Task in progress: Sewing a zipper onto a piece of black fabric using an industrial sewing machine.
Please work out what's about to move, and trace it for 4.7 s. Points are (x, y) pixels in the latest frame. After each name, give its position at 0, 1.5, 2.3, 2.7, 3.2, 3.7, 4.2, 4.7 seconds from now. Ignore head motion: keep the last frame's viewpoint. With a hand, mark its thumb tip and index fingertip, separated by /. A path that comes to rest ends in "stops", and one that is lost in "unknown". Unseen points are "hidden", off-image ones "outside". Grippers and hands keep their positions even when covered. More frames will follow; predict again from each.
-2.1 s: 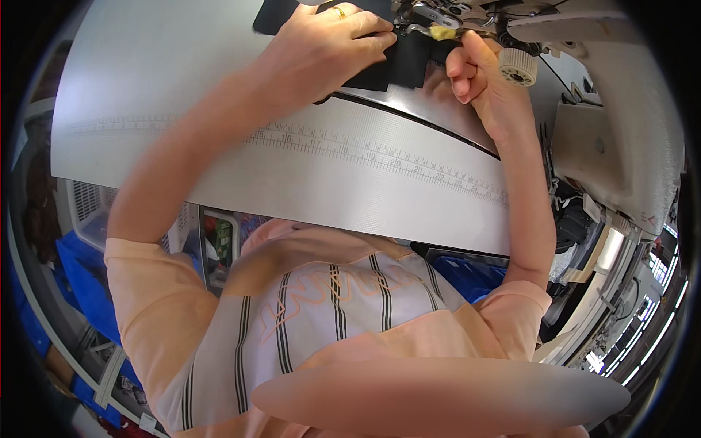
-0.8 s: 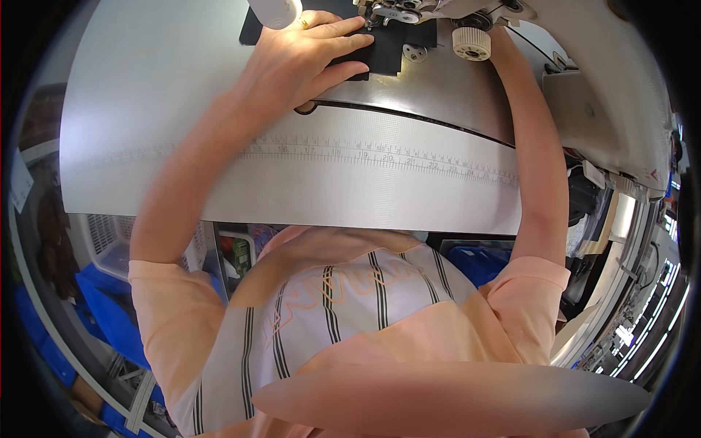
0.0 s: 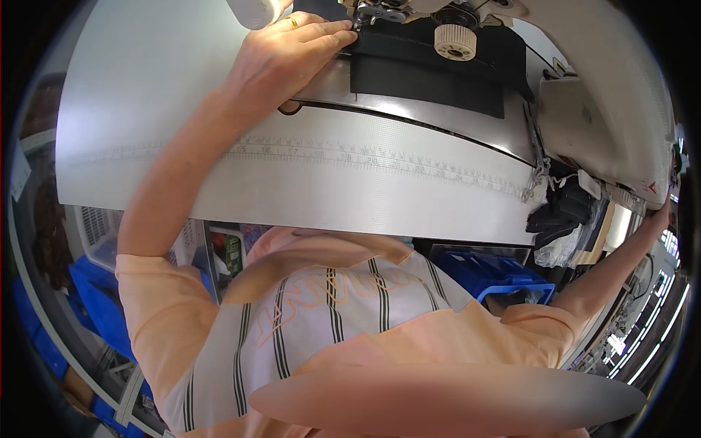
black fabric panel with zipper: (416, 60) (414, 85) (422, 83) (420, 105) (425, 50) (396, 44) (415, 43) (420, 43)
left hand: (332, 51)/(347, 34) (355, 74)/(341, 83) (338, 87)/(353, 75) (314, 124)/(344, 109) (341, 56)/(362, 36) (335, 60)/(353, 41) (341, 58)/(355, 37) (342, 59)/(352, 39)
right hand: (666, 198)/(664, 191) (364, 197)/(359, 154) (374, 181)/(359, 142) (511, 86)/(495, 74) (495, 28)/(505, 18) (421, 81)/(416, 48) (665, 190)/(661, 186) (666, 191)/(662, 184)

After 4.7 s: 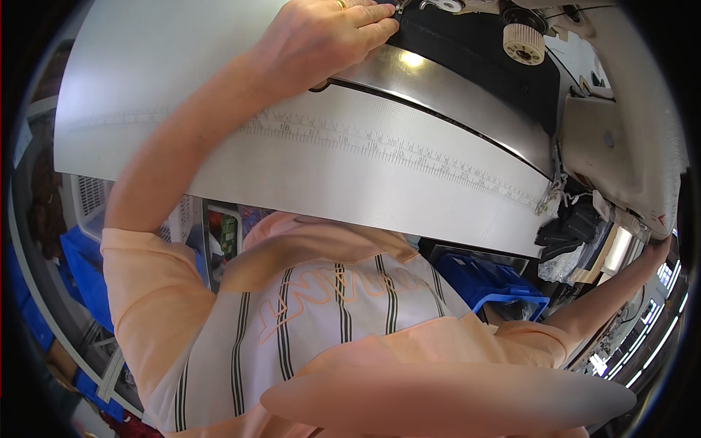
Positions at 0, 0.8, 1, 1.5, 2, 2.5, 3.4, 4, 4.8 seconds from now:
black fabric panel with zipper: (460, 38) (469, 48) (466, 47) (460, 38) (437, 27) (432, 26) (424, 28) (457, 110) (422, 127)
left hand: (376, 42)/(389, 23) (374, 39)/(387, 20) (373, 39)/(386, 20) (371, 36)/(396, 21) (368, 43)/(392, 26) (367, 42)/(394, 24) (366, 27)/(392, 14) (380, 60)/(379, 23) (375, 94)/(397, 42)
right hand: (668, 223)/(665, 215) (666, 231)/(666, 219) (667, 230)/(666, 218) (655, 251)/(653, 244) (446, 55)/(420, 31) (448, 56)/(416, 30) (425, 59)/(434, 19) (446, 233)/(446, 225) (400, 91)/(436, 15)

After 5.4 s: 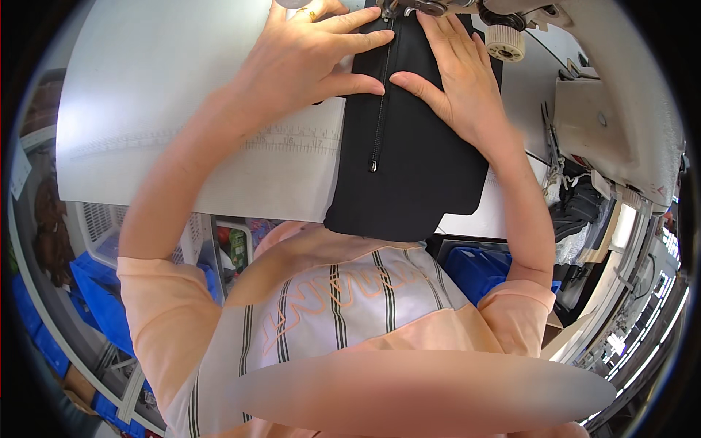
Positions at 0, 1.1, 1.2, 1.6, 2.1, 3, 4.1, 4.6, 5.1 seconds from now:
black fabric panel with zipper: (411, 123) (417, 115) (416, 110) (422, 120) (430, 107) (402, 128) (414, 107) (416, 101) (416, 73)
left hand: (375, 87)/(382, 32) (335, 226)/(366, 178) (333, 220)/(364, 179) (373, 170)/(377, 143) (388, 160)/(353, 142) (338, 201)/(373, 172) (345, 99)/(365, 74) (349, 91)/(367, 66) (360, 78)/(368, 49)
right hand: (396, 73)/(421, 19) (408, 228)/(412, 192) (409, 223)/(412, 198) (408, 262)/(431, 247) (410, 228)/(429, 178) (418, 109)/(391, 76) (396, 196)/(365, 168) (401, 181)/(365, 159) (405, 153)/(372, 124)

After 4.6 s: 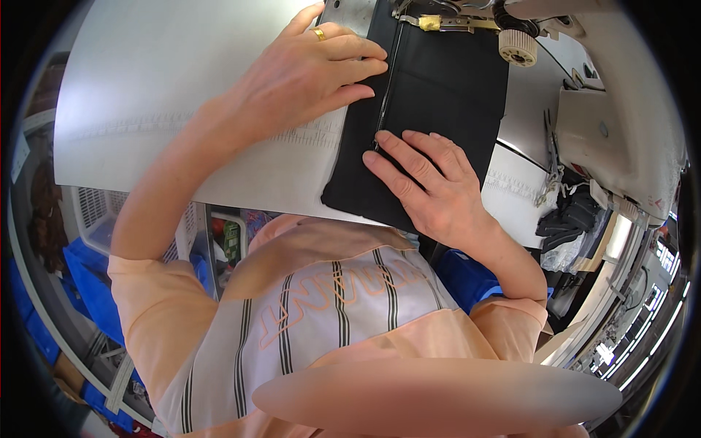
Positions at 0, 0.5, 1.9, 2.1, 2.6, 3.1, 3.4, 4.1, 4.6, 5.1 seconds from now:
black fabric panel with zipper: (425, 101) (426, 74) (415, 62) (419, 58) (406, 47) (430, 47) (432, 49) (436, 50) (443, 76) (428, 93)
swing-away metal sewing guide with yellow tape: (436, 23) (436, 23) (435, 22) (435, 5) stops
left hand: (359, 87)/(379, 64) (371, 75)/(381, 46) (379, 63)/(384, 37) (377, 61)/(389, 36) (379, 53)/(390, 27) (373, 45)/(387, 27) (381, 43)/(393, 26) (373, 43)/(394, 24) (337, 21)/(367, 8) (385, 94)/(399, 50)
right hand: (405, 179)/(371, 155) (410, 152)/(381, 121) (469, 37)/(445, 34) (460, 38)/(443, 24) (425, 53)/(413, 28) unknown

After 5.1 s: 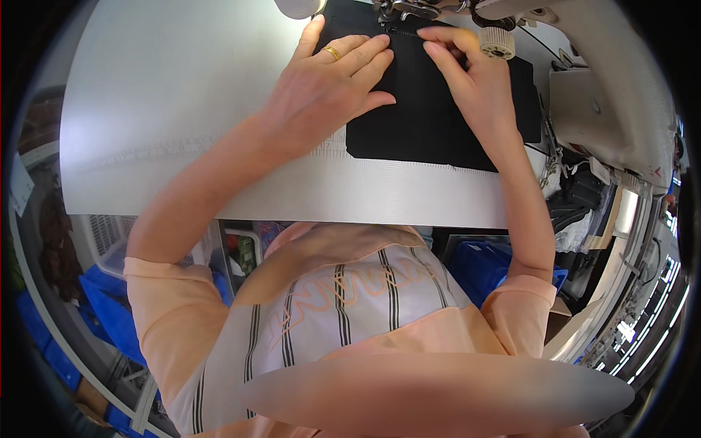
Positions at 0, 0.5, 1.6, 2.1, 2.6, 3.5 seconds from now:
black fabric panel with zipper: (422, 93) (425, 98) (413, 90) (436, 89) stops
left hand: (381, 98)/(389, 54) (376, 108)/(396, 63) (382, 82)/(381, 33) (378, 80)/(381, 34) (372, 78)/(377, 36) (380, 77)/(384, 34)
right hand: (427, 52)/(422, 39) (408, 39)/(408, 32) (418, 54)/(398, 29) (505, 99)/(508, 74) unknown

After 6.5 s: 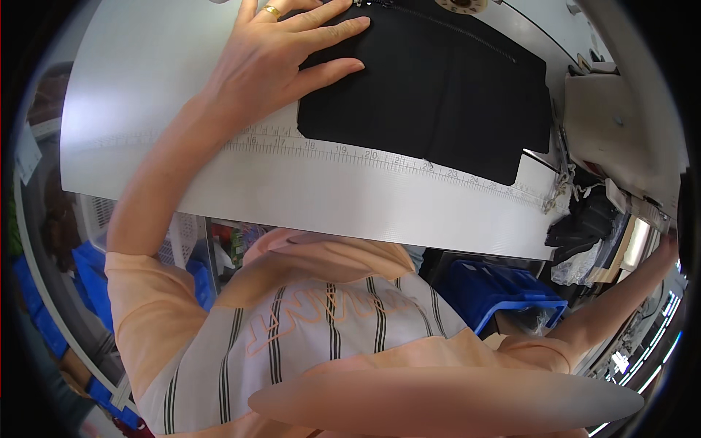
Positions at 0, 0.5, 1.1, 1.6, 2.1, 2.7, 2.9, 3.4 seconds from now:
black fabric panel with zipper: (422, 85) (424, 80) (420, 88) (387, 264) (378, 253) (362, 249) (364, 253) (393, 216)
metal thread snips: hidden (556, 129) (556, 129) (556, 129) (508, 119) (401, 108) (411, 125) (541, 97)
left hand: (339, 72)/(347, 24) (348, 64)/(367, 24) (343, 57)/(362, 20) (387, 252)/(436, 211) (377, 253)/(394, 213) (372, 230)/(390, 207) (372, 226)/(392, 208) (427, 192)/(437, 144)
right hand: (679, 197)/(682, 193) (676, 255)/(677, 241) (476, 77)/(480, 79) (415, 323)/(411, 320) (512, 131)/(513, 123) (388, 123)/(433, 149) (386, 147)/(431, 147) (531, 97)/(556, 77)

